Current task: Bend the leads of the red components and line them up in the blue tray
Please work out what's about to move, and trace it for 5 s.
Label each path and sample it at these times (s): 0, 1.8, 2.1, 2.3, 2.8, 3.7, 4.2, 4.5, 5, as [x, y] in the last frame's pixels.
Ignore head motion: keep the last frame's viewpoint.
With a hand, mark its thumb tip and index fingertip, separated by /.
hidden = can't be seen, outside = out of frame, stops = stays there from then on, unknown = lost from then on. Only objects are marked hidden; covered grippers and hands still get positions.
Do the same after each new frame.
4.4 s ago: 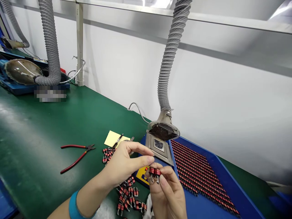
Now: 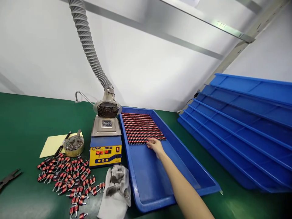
red coil component with wire leads: hidden hidden hidden hidden [31, 176] [65, 156] [69, 154] [70, 174] [66, 173]

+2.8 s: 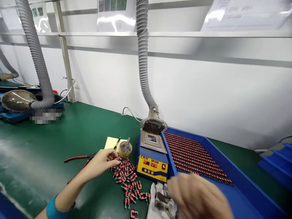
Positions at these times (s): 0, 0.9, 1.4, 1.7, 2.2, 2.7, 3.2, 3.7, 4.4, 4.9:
red coil component with wire leads: [114, 158] [145, 152] [148, 152] [152, 164] [148, 163] [150, 164] [142, 160] [138, 158] [139, 160] hidden
left hand: [120, 161]/[117, 161] [148, 145]/[149, 147] [151, 152]/[150, 138] [158, 172]/[158, 148] [156, 173]/[155, 150] [157, 171]/[160, 155] [153, 158]/[153, 166] [151, 155]/[151, 163] [152, 157]/[153, 161] [151, 161]/[154, 168]
right hand: [180, 174]/[177, 197] [146, 154]/[148, 152] [154, 153]/[154, 151] [160, 160]/[154, 159] [159, 160]/[153, 162] [158, 157]/[156, 167] [156, 159]/[155, 163] [154, 160]/[155, 160] [157, 163]/[152, 157] [159, 162]/[155, 159]

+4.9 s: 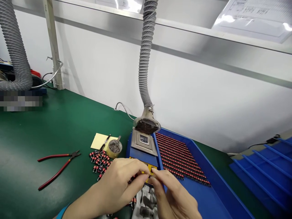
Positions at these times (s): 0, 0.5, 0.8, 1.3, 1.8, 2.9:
right hand: [155, 176]/[152, 174] [153, 177]/[152, 175] [158, 171]/[155, 194] [158, 170]/[154, 194] [156, 170]/[153, 193] [176, 175]/[173, 181]

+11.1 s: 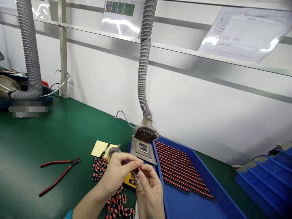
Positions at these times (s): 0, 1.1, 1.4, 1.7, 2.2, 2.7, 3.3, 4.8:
red coil component with wire leads: [138, 169] [141, 187] [139, 182] [139, 182] [133, 176] [130, 173] [129, 172] hidden
left hand: [144, 161]/[144, 166] [149, 203]/[151, 165] [147, 199]/[149, 162] [147, 198]/[150, 166] [144, 178]/[149, 177] [145, 172]/[143, 182] [143, 171]/[141, 180] [142, 180]/[144, 190]
right hand: [140, 169]/[141, 168] [166, 169]/[162, 179] [150, 182]/[144, 181] [146, 176]/[144, 183] [149, 176]/[147, 179] [146, 176]/[145, 180] [144, 178]/[143, 184] [148, 182]/[144, 188]

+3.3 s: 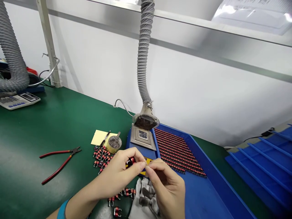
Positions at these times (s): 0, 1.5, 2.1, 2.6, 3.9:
red coil component with wire leads: [130, 162] hidden hidden hidden [138, 167]
left hand: [146, 161]/[144, 169] [145, 169]/[147, 178] [146, 170]/[149, 179] [145, 170]/[149, 177] [145, 157]/[146, 156]
right hand: [146, 166]/[145, 172] [151, 170]/[147, 176] [153, 171]/[148, 180] [151, 171]/[147, 176] [140, 162]/[141, 158]

